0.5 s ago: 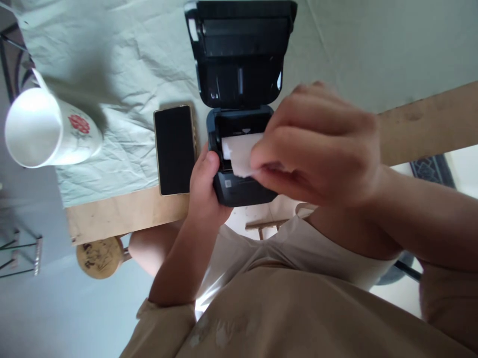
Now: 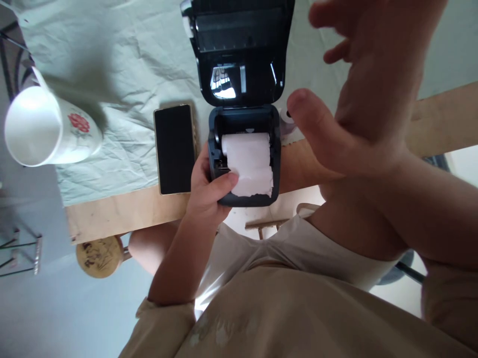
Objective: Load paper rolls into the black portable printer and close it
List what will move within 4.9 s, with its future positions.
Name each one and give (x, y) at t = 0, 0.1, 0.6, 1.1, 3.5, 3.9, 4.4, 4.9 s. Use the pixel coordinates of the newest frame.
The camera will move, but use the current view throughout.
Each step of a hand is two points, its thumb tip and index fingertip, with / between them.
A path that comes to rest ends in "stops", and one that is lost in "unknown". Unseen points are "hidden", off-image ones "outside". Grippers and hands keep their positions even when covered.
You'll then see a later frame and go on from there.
black portable printer: (243, 134) (244, 134) (247, 157) (245, 157) (240, 135) stops
thin paper roll with wide black core: (247, 155) (248, 155) (251, 195) (252, 191) (401, 48) (362, 69) (349, 79) (349, 79)
left hand: (239, 169)/(230, 145) (241, 171)/(232, 149) (211, 168)/(235, 143) (213, 160)/(234, 144) (190, 139)/(229, 137) (191, 138)/(233, 137) (192, 137)/(233, 134) (189, 139)/(228, 132)

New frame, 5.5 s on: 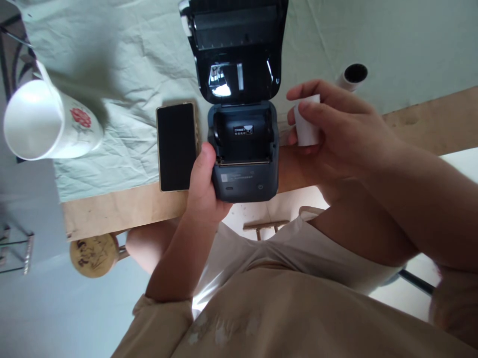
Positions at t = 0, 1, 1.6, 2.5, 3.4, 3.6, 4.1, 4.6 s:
black portable printer: (243, 134) (251, 133) (248, 134) (247, 137) (251, 158) (256, 158) (257, 160) (260, 136)
white paper roll with narrow core: (307, 120) (300, 116) (249, 135) (248, 155) (253, 196) (258, 191) (251, 195) (261, 155)
left hand: (192, 134)/(234, 131) (218, 132)/(242, 133) (219, 141)/(239, 136) (240, 168)/(230, 144) (234, 174)/(235, 143) (207, 146)/(241, 137) (205, 140)/(235, 140) (229, 151)/(245, 142)
right hand: (292, 101)/(286, 100) (284, 147)/(265, 84) (268, 135)/(261, 140) (310, 76)/(304, 29) (249, 184)/(246, 118) (255, 173)/(252, 112) (265, 192)/(250, 115) unknown

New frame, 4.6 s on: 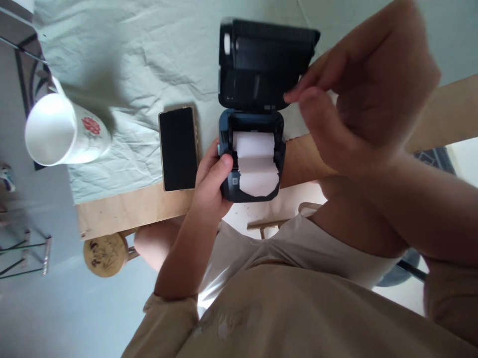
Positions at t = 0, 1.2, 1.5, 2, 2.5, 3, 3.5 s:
black portable printer: (254, 134) (244, 130) (246, 130) (247, 130) (247, 138) (236, 134) (241, 139)
thin paper roll with wide black core: (332, 85) (332, 85) (332, 85) (346, 72) (252, 118) (237, 151) (246, 150)
white paper roll with narrow core: (255, 152) (294, 115) (288, 118) stops
left hand: (224, 150)/(240, 141) (205, 139)/(232, 138) (209, 138)/(232, 137) (214, 139)/(233, 137) (221, 142)/(236, 137) (212, 154)/(228, 143) (244, 174)/(226, 138)

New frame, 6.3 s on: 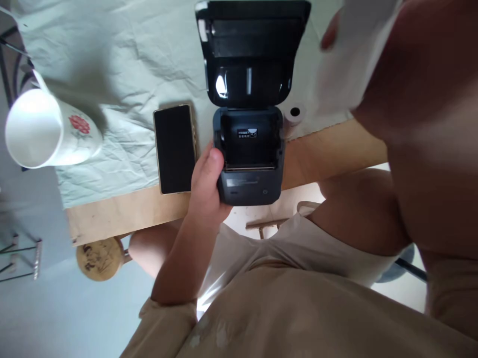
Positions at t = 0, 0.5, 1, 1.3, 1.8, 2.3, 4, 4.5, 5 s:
black portable printer: (249, 134) (238, 133) (240, 132) (240, 132) (241, 133) (247, 134) (256, 145) (258, 151) (257, 154)
thin paper roll with wide black core: (293, 116) (345, 66) (340, 67) stops
white paper roll with narrow core: (293, 118) (293, 118) (286, 122) (305, 98) (296, 112) (288, 122) (260, 160) (262, 182) (263, 185)
left hand: (205, 141)/(235, 136) (191, 138)/(229, 132) (195, 136)/(232, 129) (194, 137)/(235, 134) (199, 137)/(237, 136) (219, 141)/(236, 135) (258, 182)/(228, 125) (259, 185)/(230, 126) (257, 190)/(228, 128)

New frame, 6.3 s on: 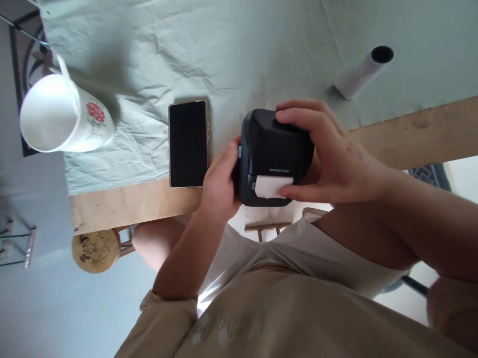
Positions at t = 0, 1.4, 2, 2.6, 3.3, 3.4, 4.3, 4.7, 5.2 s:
black portable printer: (275, 156) (275, 154) (274, 154) (275, 154) (274, 155) (274, 155) (284, 145) (280, 142) (265, 152)
white paper roll with narrow core: (273, 186) (275, 180) (274, 180) (275, 180) (275, 179) (275, 179) (284, 161) (280, 159) (271, 180)
left hand: (232, 134)/(252, 146) (249, 139)/(262, 140) (249, 138)/(261, 137) (245, 140)/(259, 137) (249, 142)/(259, 139) (250, 142)/(260, 138) (267, 163)/(269, 138) (265, 157)/(264, 137) (232, 145)/(253, 135)
right hand: (282, 197)/(271, 120) (281, 172)/(281, 131) stops

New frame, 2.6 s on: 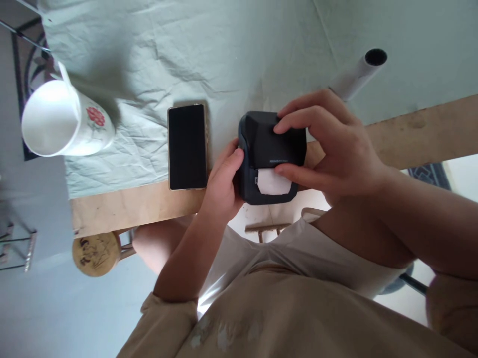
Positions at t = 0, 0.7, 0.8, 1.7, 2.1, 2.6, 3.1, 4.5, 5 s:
black portable printer: (272, 156) (271, 157) (271, 157) (281, 147) (277, 144) (262, 154) (274, 150) (278, 139) (278, 137)
white paper roll with narrow core: (273, 181) (273, 181) (273, 181) (282, 163) (277, 160) (268, 181) (275, 158) (278, 159) (273, 156)
left hand: (242, 142)/(256, 139) (247, 145)/(257, 141) (247, 145)/(258, 140) (265, 164)/(266, 140) (262, 159)/(261, 139) (230, 147)/(251, 137) (236, 139)/(260, 136) (243, 141)/(262, 141) (245, 141)/(263, 141)

